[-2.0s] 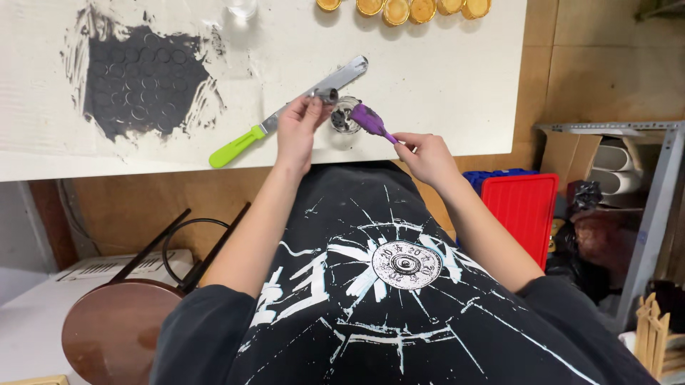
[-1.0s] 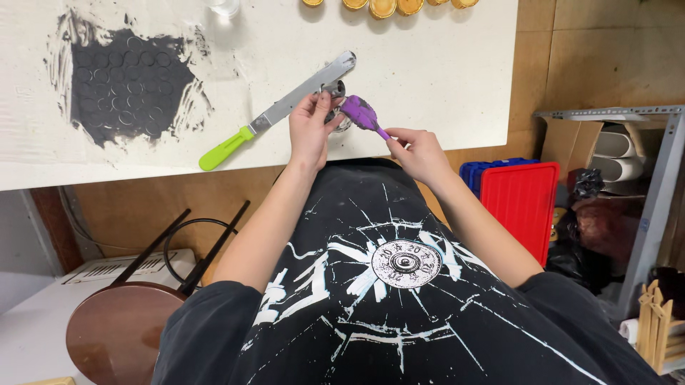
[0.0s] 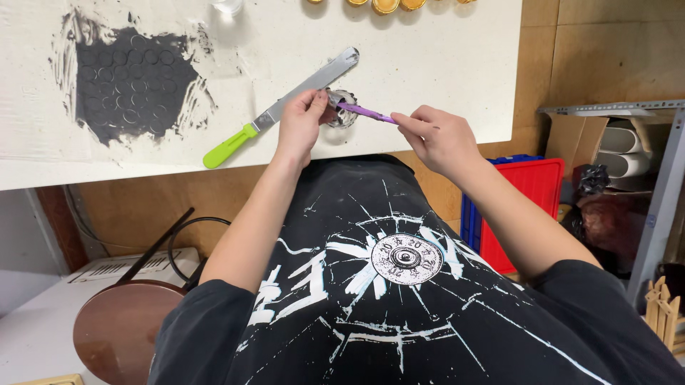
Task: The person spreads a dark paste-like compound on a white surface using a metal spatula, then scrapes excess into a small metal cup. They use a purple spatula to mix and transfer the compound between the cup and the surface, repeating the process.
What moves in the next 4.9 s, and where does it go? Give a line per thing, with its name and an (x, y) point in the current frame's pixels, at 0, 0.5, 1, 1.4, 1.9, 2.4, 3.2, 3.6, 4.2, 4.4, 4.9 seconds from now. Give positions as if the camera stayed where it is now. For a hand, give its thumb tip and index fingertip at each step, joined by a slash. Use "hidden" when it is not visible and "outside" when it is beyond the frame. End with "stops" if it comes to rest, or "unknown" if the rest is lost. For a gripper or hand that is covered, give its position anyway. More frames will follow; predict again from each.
purple silicone spatula: (377, 115) (370, 122) (384, 119) (376, 128) (381, 124) (383, 123) (375, 129) (401, 131) (372, 131) (386, 135) (379, 122)
small metal ring cutter: (334, 101) (333, 99) (333, 97) (337, 98) (339, 101) (338, 106) (325, 103) (324, 102) (298, 119) (292, 120) (254, 131)
left hand: (324, 90)/(334, 101) (321, 88)/(333, 97) (320, 92)/(333, 98) (327, 95)/(333, 101) (332, 98)/(331, 102) (333, 98)/(342, 109) (312, 97)/(324, 108) (311, 97)/(322, 106) (291, 124)/(287, 110) (288, 127)/(278, 102) (250, 132)/(245, 112)
right hand: (401, 129)/(393, 121) (390, 140)/(382, 134) (402, 140)/(396, 128) (398, 146)/(392, 132) (403, 137)/(398, 126) (411, 127)/(403, 125) (392, 143)/(389, 136) (417, 142)/(414, 136) (386, 149)/(380, 145) (393, 159)/(390, 154) (368, 136)/(379, 146)

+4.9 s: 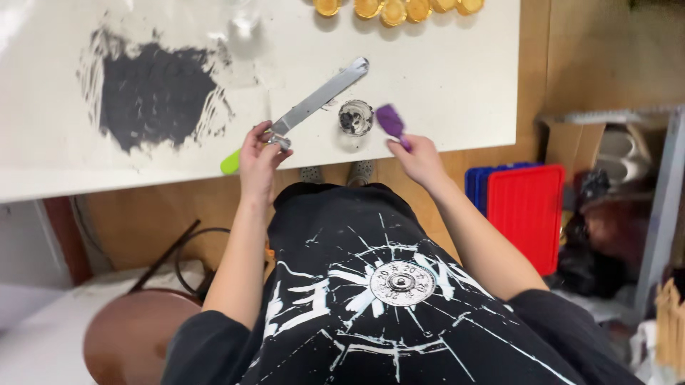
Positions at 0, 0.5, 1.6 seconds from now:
purple silicone spatula: (398, 132) (271, 128) (490, 150)
small metal ring cutter: (279, 142) (236, 217) (397, 125)
green-handled metal spatula: (296, 115) (296, 115) (522, 169)
left hand: (276, 143)/(270, 124) (232, 219)/(214, 210) (396, 129)/(381, 104)
right hand: (388, 145)/(398, 155) (288, 141)/(271, 126) (483, 166)/(482, 150)

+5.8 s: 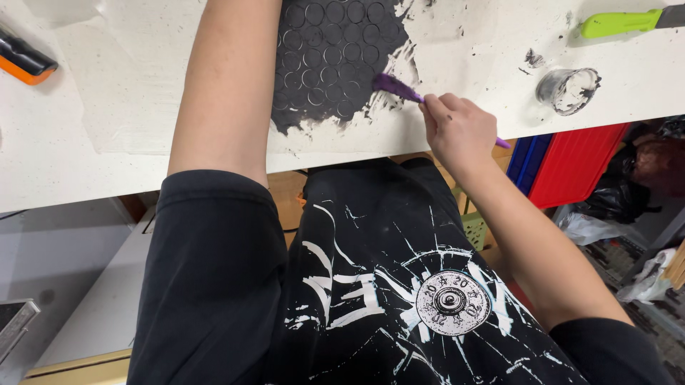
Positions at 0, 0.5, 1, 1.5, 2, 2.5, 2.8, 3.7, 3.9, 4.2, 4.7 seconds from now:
purple silicone spatula: (416, 97) (399, 125) (466, 132) (543, 144) (548, 138) (555, 149) (549, 149) (528, 137) (524, 142) (529, 147) (530, 140)
small metal ring cutter: hidden hidden hidden (504, 178) (499, 167) (520, 161) (522, 178) (485, 149) (470, 149) (461, 149) (468, 123)
right hand: (424, 103)/(430, 106) (408, 131)/(411, 131) (476, 147)/(465, 146) (549, 160)/(535, 158) (559, 152)/(544, 153) (566, 162)/(565, 153) (560, 162)/(557, 153) (539, 148)/(533, 142) (536, 154)/(531, 147) (536, 163)/(532, 155) (534, 158)/(526, 150)

